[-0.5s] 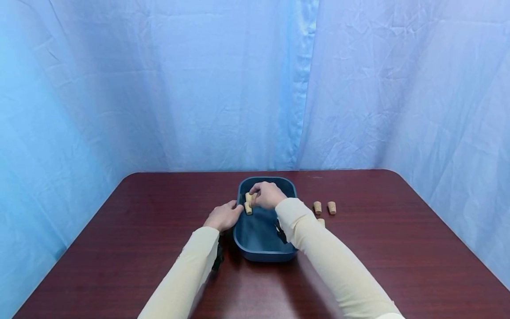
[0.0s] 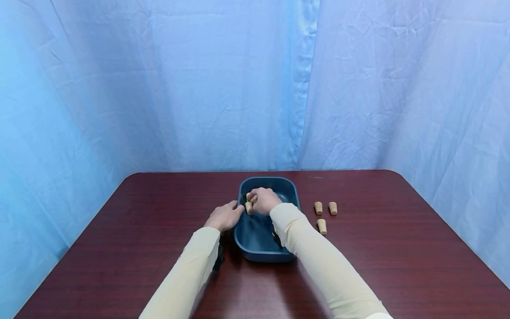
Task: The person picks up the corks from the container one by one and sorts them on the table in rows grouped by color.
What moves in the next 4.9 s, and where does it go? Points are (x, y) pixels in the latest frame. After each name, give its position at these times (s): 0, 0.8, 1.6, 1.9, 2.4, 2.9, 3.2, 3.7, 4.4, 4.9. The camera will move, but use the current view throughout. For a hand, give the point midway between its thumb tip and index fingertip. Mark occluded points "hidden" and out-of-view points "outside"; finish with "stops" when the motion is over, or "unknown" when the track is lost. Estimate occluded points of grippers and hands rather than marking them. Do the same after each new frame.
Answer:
light beige cork: (249, 208) (248, 211) (253, 207) (256, 203) (258, 197) (265, 192) (271, 191) (282, 191) (304, 194) (318, 201)
right hand: (252, 204) (253, 212) (256, 209) (258, 205) (261, 199) (268, 195) (274, 193) (285, 193) (308, 196) (322, 203)

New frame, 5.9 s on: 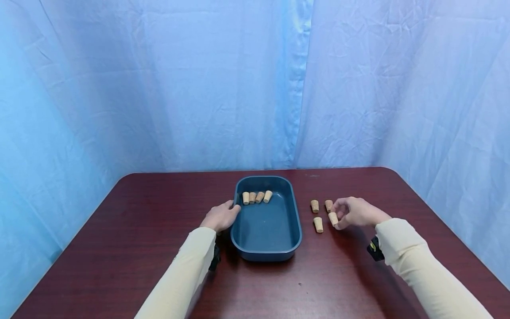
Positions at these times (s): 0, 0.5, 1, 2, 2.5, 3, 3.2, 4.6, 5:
right hand: (338, 221) (337, 224) (336, 225) (333, 208) (318, 196) (301, 189) (293, 187) (269, 189) (270, 194)

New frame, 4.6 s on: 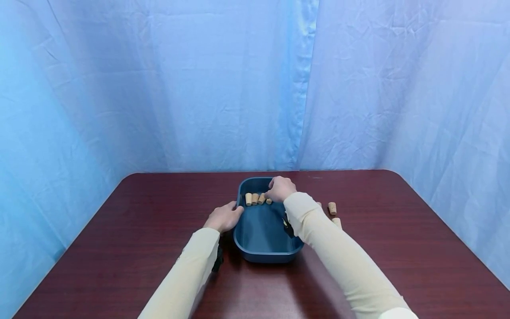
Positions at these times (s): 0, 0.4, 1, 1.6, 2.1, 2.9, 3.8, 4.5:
light beige cork: (269, 200) (268, 200) (269, 202) (269, 205) (269, 208) (265, 197) (283, 191) (306, 193)
right hand: (272, 190) (273, 196) (272, 200) (273, 209) (272, 210) (268, 200) (285, 192) (307, 195)

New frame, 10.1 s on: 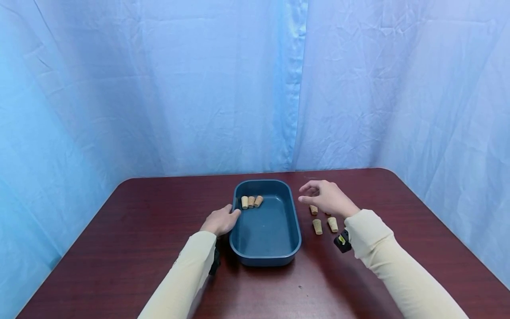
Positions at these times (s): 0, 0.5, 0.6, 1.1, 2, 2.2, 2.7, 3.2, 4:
right hand: (303, 195) (287, 192) (284, 192) (269, 189) (263, 197) (262, 201) (263, 205) (259, 208) unknown

